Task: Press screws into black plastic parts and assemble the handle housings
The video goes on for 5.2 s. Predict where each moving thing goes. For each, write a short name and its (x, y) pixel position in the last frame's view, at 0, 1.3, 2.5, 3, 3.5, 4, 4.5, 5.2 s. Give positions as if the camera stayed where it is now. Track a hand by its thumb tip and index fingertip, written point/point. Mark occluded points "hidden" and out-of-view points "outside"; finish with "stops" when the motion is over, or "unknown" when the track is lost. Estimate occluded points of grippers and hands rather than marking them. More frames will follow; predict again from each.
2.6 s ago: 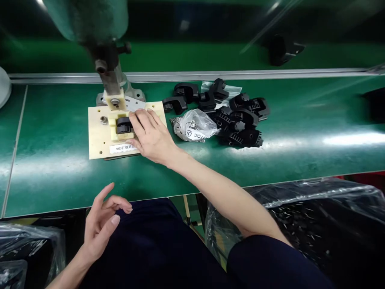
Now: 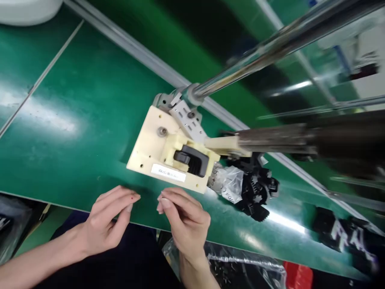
small metal screw: (160, 199) (135, 226) (155, 252) (153, 274) (156, 279) (161, 256) (180, 206) (200, 149)
left hand: (127, 206)/(141, 200) (133, 223)/(142, 209) (146, 247)/(173, 247) (141, 258)/outside (146, 266)/outside (152, 250)/(175, 254) (164, 172)/(181, 167) (219, 165)/(222, 133)
right hand: (164, 198)/(158, 195) (140, 223)/(144, 199) (157, 244)/(156, 253) (152, 259)/(154, 277) (154, 260)/(155, 274) (159, 247)/(159, 256) (210, 160)/(208, 160) (207, 149)/(196, 150)

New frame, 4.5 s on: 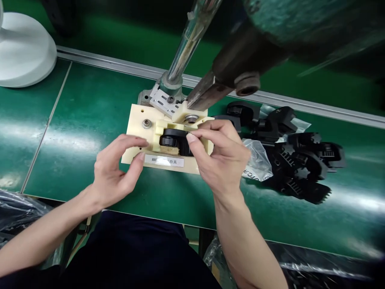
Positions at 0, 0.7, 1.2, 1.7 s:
small metal screw: (164, 181) (175, 125) (176, 124) (179, 126)
left hand: (142, 153)/(149, 142) (184, 132)/(179, 103) (186, 133)/(180, 96) (188, 135)/(192, 99)
right hand: (190, 133)/(187, 134) (180, 123)/(172, 128) (180, 122)/(171, 123) (185, 121)/(178, 126)

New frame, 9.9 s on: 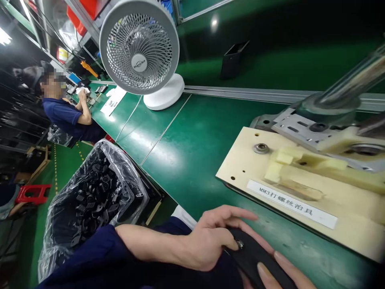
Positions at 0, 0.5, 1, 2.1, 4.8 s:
black plastic clamp part with knob: (256, 258) outside outside outside hidden
small metal screw: (239, 244) (271, 263) outside hidden hidden
left hand: (244, 252)/(259, 223) (264, 275)/(277, 245) outside/(280, 250) (234, 246)/(247, 234) (178, 157)/(187, 130)

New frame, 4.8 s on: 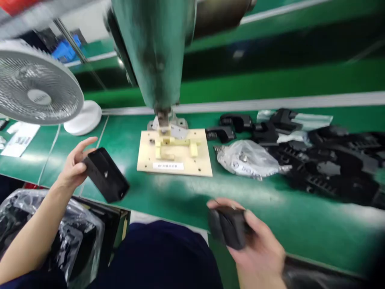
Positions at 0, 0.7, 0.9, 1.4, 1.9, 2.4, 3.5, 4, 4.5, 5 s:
black plastic clamp part with knob: (229, 226) (188, 224) (179, 218) (161, 224) (152, 240) (156, 242) (150, 260) (153, 260) outside (159, 263)
black rectangular plastic housing: (106, 174) (127, 259) (131, 235) (135, 226) (130, 222) (130, 243) (132, 260) (133, 265) (135, 255) (132, 254)
left hand: (87, 161)/(97, 139) (121, 221)/(131, 208) (121, 200)/(135, 203) (126, 193)/(134, 195) (129, 203)/(125, 191) (132, 223)/(125, 208) (138, 231)/(128, 224) (137, 236)/(128, 229) (140, 243)/(126, 221) (138, 236)/(130, 218)
right hand: (232, 208)/(210, 204) (190, 204)/(173, 213) (185, 204)/(169, 216) (170, 216)/(158, 207) (141, 244)/(141, 225) (142, 253)/(146, 233) (151, 263)/(152, 245) (145, 273)/(151, 259) outside/(143, 283) (144, 277)/(154, 255)

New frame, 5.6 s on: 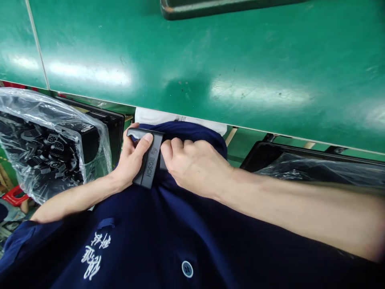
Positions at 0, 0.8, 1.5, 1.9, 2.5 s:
black plastic clamp part with knob: (164, 159) (166, 177) (176, 157) (215, 119) (269, 27)
black rectangular plastic housing: (146, 156) (147, 152) (152, 136) (152, 131) (164, 90)
left hand: (152, 130)/(140, 123) (156, 154)/(136, 112) (163, 128)/(141, 89) (156, 100)/(133, 79) (159, 8)/(132, 25)
right hand: (175, 155)/(167, 148) (154, 188)/(154, 168) (156, 172)/(156, 157) (240, 70)/(184, 104) (204, 95)/(197, 78)

